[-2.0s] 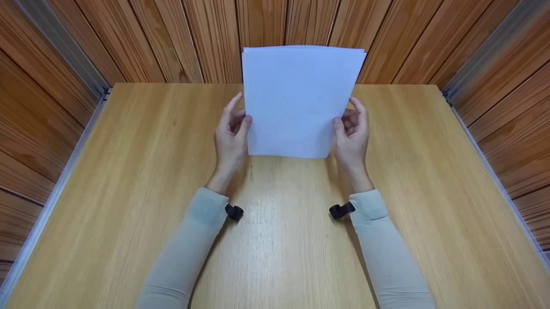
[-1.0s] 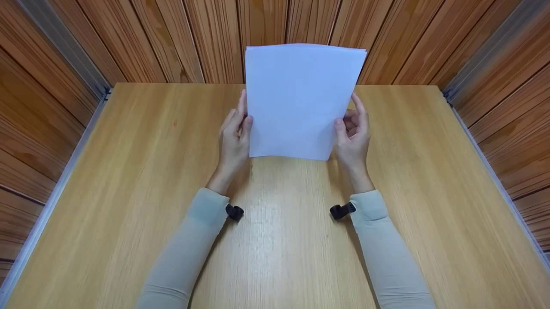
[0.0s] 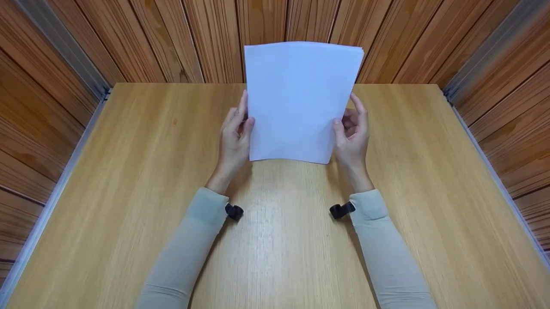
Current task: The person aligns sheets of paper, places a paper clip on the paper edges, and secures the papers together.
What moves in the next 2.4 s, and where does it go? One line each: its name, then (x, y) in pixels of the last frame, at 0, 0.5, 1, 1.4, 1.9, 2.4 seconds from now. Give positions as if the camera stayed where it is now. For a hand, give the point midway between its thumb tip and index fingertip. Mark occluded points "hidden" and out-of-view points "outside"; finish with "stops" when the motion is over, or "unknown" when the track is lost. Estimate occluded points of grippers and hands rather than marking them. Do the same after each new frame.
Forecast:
right hand: (347, 109) (348, 107) (350, 101) (355, 89) (360, 78) (362, 68)

